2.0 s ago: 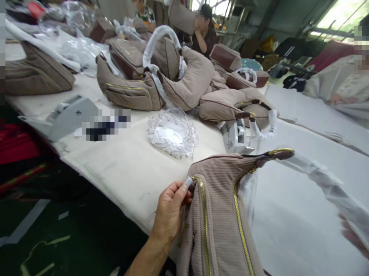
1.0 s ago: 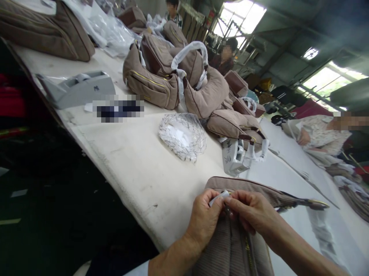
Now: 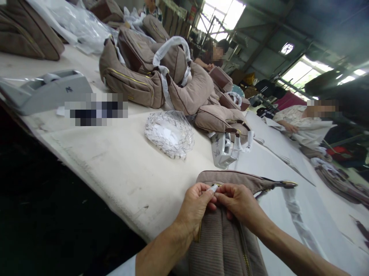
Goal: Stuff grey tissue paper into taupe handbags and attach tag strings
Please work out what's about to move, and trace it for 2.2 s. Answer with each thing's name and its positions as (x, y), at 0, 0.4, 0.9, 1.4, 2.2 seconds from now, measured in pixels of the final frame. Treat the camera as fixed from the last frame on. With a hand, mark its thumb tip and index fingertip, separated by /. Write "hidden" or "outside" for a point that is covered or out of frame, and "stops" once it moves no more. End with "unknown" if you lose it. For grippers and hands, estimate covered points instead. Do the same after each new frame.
taupe corduroy handbag with gold zippers: (228, 236) (224, 234) (228, 221) (222, 218) (221, 221)
small white tissue paper piece: (213, 189) (208, 193) (205, 198) (201, 196) (201, 194)
left hand: (214, 190)/(210, 190) (211, 193)/(201, 179) (207, 198)/(200, 175) (203, 196)/(202, 195) (202, 194)/(203, 195)
right hand: (214, 194)/(214, 200) (213, 195)/(216, 205) (207, 187)/(205, 191) (203, 170)/(202, 174) (197, 190)/(200, 193)

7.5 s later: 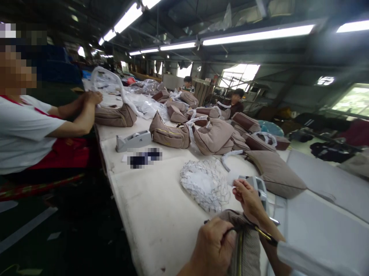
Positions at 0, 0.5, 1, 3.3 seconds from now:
taupe corduroy handbag with gold zippers: (243, 247) (249, 253) (254, 255) outside
small white tissue paper piece: (232, 179) (215, 185) (249, 199) (235, 246)
left hand: (234, 231)/(239, 236) (237, 236)/(241, 242) (244, 244)/(248, 249) (247, 246)/(242, 246)
right hand: (231, 181)/(233, 185) (217, 182)/(221, 185) (246, 191)/(244, 190) (254, 249)/(248, 230)

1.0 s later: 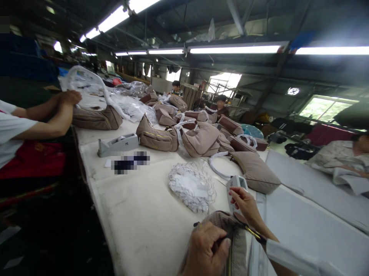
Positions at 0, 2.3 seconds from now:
taupe corduroy handbag with gold zippers: (234, 247) outside
small white tissue paper piece: (232, 197) (218, 241)
right hand: (229, 190)/(228, 189) (235, 241)/(229, 225)

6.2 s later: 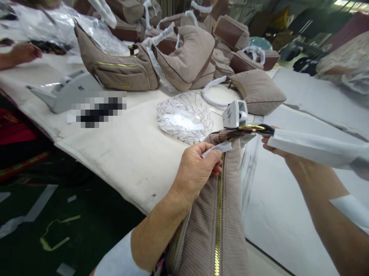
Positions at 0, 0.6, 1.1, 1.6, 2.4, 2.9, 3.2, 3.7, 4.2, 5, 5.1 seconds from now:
taupe corduroy handbag with gold zippers: (218, 219) (219, 212) (217, 202) (218, 208) (217, 210) (217, 213) (211, 210) (215, 207) (212, 216) (212, 179) (212, 179)
small white tissue paper piece: (218, 149) (221, 152) (219, 153) (222, 156) (217, 165) (212, 169) (214, 165) (221, 156) (210, 163) hidden hidden
left hand: (222, 150)/(220, 156) (225, 154)/(224, 158) (223, 154)/(224, 159) (229, 158)/(222, 166) (224, 166)/(221, 174) (224, 163)/(224, 171) (215, 168)/(211, 173) (220, 156)/(221, 165) (214, 158)/(219, 159) (190, 160)/(196, 160) (189, 159)/(196, 160)

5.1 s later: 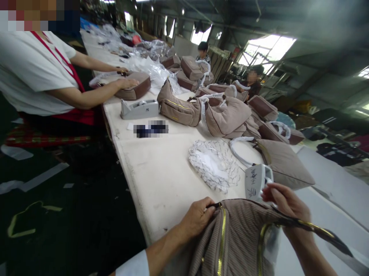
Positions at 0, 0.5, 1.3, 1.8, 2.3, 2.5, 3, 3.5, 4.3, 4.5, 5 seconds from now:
taupe corduroy handbag with gold zippers: (236, 242) (229, 231) (222, 270) (235, 274) outside outside outside (233, 274) (235, 274) (237, 274) (240, 275)
small white tissue paper piece: hidden hidden (217, 208) (199, 221) (205, 221) (211, 221) (225, 213) (223, 211) (219, 209) (220, 211) (226, 217)
left hand: (216, 207)/(221, 211) (209, 196)/(208, 191) (218, 208)/(219, 209) (204, 216)/(200, 223) (209, 224)/(207, 228) (218, 224)/(216, 227) (229, 212)/(226, 217) (223, 212)/(226, 213) (223, 213)/(223, 210) (223, 212)/(224, 213) (221, 217)/(227, 220)
right hand: (271, 189)/(264, 185) (236, 171)/(234, 174) (223, 212)/(221, 211) (227, 222)/(224, 230) (225, 224)/(224, 230) (222, 224)/(219, 225) (232, 213)/(223, 192) (230, 212)/(218, 192) (229, 212)/(229, 220) (230, 213)/(229, 221) (233, 211)/(231, 220)

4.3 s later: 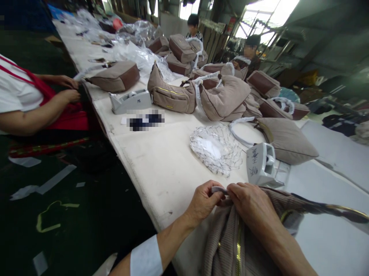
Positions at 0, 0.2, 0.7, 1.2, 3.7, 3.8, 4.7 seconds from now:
taupe corduroy handbag with gold zippers: (236, 245) (239, 245) (241, 246) (248, 250) (267, 269) outside outside
small white tissue paper piece: (219, 190) (220, 191) (226, 196) (220, 190) (237, 205) (247, 206) (235, 210)
left hand: (224, 193)/(224, 191) (223, 192)/(224, 193) (222, 197)/(228, 199) (221, 195)/(226, 191) (243, 204)/(238, 209) (252, 208)/(245, 213) (243, 210)/(240, 217)
right hand: (230, 191)/(230, 199) (231, 192)/(230, 200) (233, 190)/(231, 199) (233, 195)/(230, 198) outside unknown

